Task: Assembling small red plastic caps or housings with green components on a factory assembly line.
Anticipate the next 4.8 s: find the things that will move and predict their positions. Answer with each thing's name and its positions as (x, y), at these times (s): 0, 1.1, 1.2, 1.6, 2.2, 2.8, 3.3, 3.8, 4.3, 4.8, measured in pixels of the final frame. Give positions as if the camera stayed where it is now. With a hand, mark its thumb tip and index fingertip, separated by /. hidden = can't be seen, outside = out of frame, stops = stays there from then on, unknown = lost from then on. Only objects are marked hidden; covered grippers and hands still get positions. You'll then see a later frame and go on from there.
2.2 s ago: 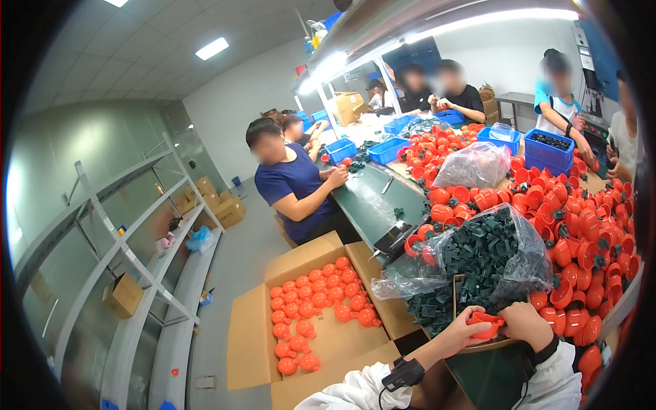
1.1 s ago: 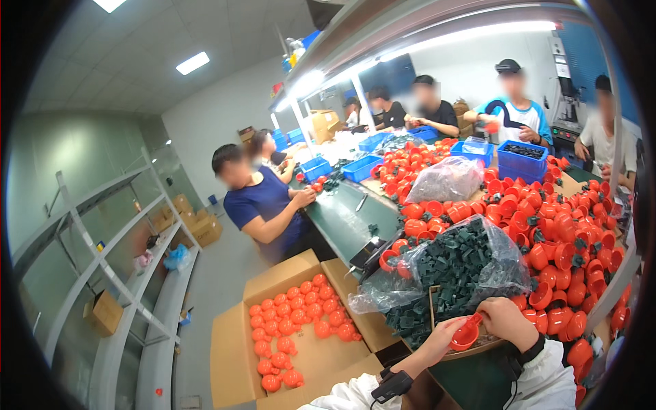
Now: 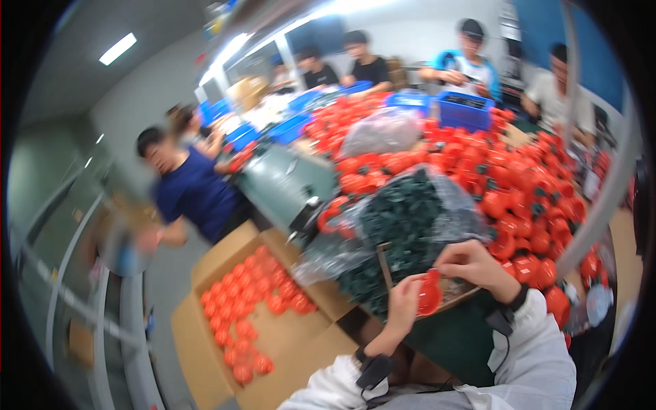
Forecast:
red plastic cup housing: (427, 294) (430, 297) (431, 298) (430, 298) (421, 303) (403, 309) (415, 309) (418, 306) (415, 306) (410, 303)
left hand: (417, 279)/(427, 275) (421, 282)/(429, 275) (420, 282)/(429, 275) (420, 282)/(428, 275) (432, 282)/(429, 274) (411, 285)/(410, 282) (406, 289)/(415, 281) (409, 288)/(419, 283) (401, 287)/(417, 282) (397, 283)/(414, 276)
right hand: (441, 270)/(437, 269) (443, 277)/(440, 274) (444, 277)/(440, 275) (441, 278)/(440, 275) (434, 280)/(436, 274) (426, 306)/(430, 300) (440, 277)/(438, 270) (435, 284)/(432, 278) (433, 284)/(427, 274) (428, 261)/(425, 253)

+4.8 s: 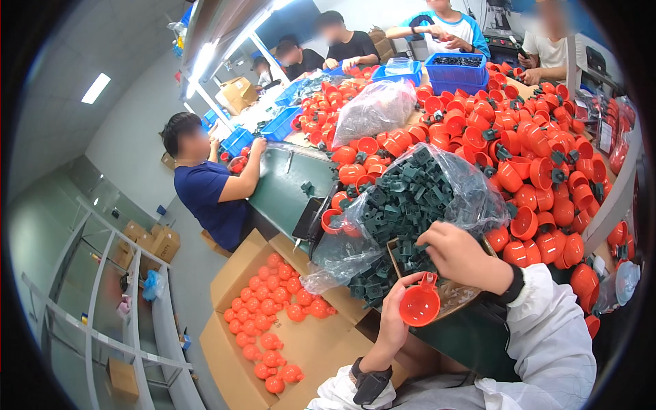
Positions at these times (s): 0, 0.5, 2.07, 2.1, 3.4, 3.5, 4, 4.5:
red plastic cup housing: (419, 304) (427, 290) (436, 295) (436, 295) (432, 294) (431, 294) (430, 292) (410, 295)
dark green plastic clip: (424, 247) (455, 246) (454, 264) (454, 264) (454, 276) (455, 276) (454, 278) (495, 234)
left hand: (401, 286)/(421, 273) (411, 278)/(431, 262) (418, 281)/(441, 272) (418, 281)/(441, 272) (415, 278)/(436, 276) (414, 277)/(435, 277) (414, 272)/(430, 264) (423, 290)/(413, 279)
right hand: (433, 255)/(427, 247) (458, 256)/(458, 240) (462, 263)/(448, 258) (462, 264)/(447, 259) (456, 284)/(442, 270) (454, 293)/(440, 275) (452, 293)/(438, 279) (441, 299)/(422, 282)

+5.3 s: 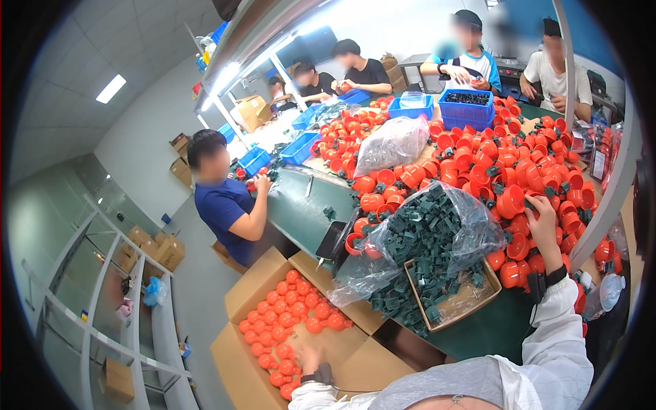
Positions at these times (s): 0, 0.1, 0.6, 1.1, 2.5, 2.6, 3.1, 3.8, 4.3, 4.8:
red plastic cup housing: (510, 201) (507, 200) (499, 176) hidden (527, 203) stops
dark green plastic clip: (531, 205) (526, 205) (513, 182) hidden (528, 222) stops
red plastic cup housing: hidden hidden (279, 351) (286, 352) (441, 308) (441, 310) (444, 319) (422, 325) (434, 320) (422, 319)
left hand: (321, 348)/(301, 346) (322, 350)/(300, 350) (300, 355)/(275, 352) (298, 351)/(283, 352) (450, 318)/(440, 293) (452, 321)/(441, 295) (453, 333)/(447, 302) (429, 306)/(427, 307) (426, 309)/(434, 297) (417, 309)/(427, 299)
right hand: (529, 209)/(530, 193) (521, 209)/(523, 193) (511, 188)/(515, 176) (483, 265)/(481, 260) (454, 291)/(454, 286) (454, 293)/(452, 288) (453, 303)/(453, 296) (464, 295)/(465, 294) (463, 296)/(463, 288) (434, 287)/(425, 278)

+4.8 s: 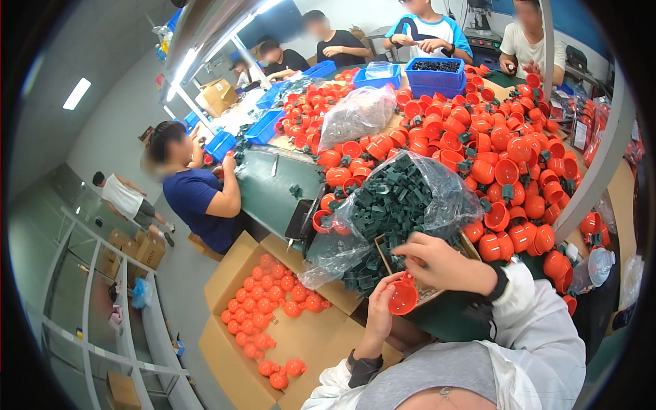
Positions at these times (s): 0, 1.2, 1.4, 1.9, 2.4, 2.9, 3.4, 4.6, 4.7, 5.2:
red plastic cup housing: (401, 296) (395, 310) (397, 310) (397, 310) (388, 306) (389, 303) (394, 305) (390, 305) (391, 304) (251, 274)
left hand: (394, 286)/(404, 275) (386, 299)/(398, 289) (387, 298)/(399, 289) (387, 299)/(399, 289) (378, 296)/(390, 285) (376, 292)/(391, 280) (383, 294)/(395, 282) (378, 296)/(391, 285) (379, 295)/(392, 284) (238, 267)/(254, 252)
right hand: (409, 264)/(398, 254) (338, 237)/(333, 229) (337, 234)/(333, 229) (337, 238)/(333, 232) (370, 245)/(364, 239) (410, 281)/(404, 274) (412, 291)/(403, 283) (428, 271)/(420, 267) (427, 271)/(420, 268) (466, 121)/(462, 123)

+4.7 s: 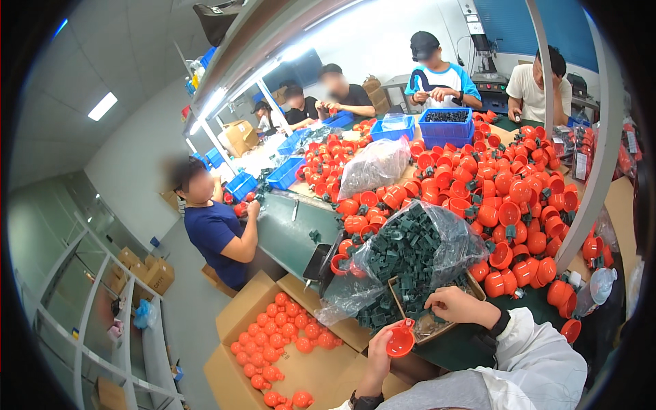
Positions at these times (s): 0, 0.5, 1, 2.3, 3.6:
red plastic cup housing: (400, 340) (271, 306) (216, 289) (233, 292) (253, 283)
left hand: (389, 332)/(401, 322) (260, 299)/(275, 287) (202, 284)/(215, 269) (220, 285)/(234, 272) (234, 278)/(246, 266)
right hand: (434, 309)/(428, 307) (468, 173)/(465, 175) (509, 71)/(502, 72) (511, 95)/(508, 100) (520, 203)/(510, 191)

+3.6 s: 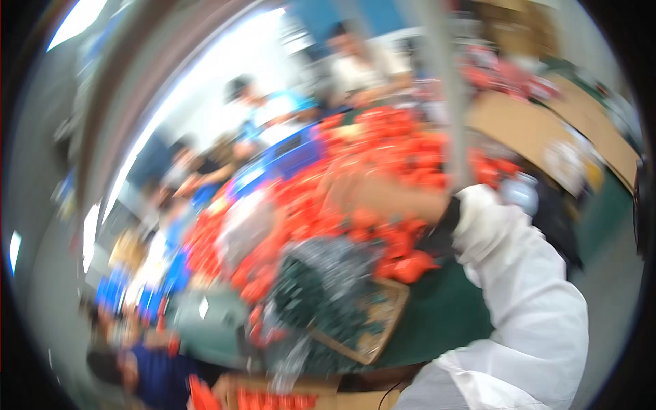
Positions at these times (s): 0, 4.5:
red plastic cup housing: (203, 396) (316, 394)
left hand: (186, 400)/(188, 384) (304, 394)/(310, 380)
right hand: (369, 202)/(353, 197) (514, 235)/(512, 223)

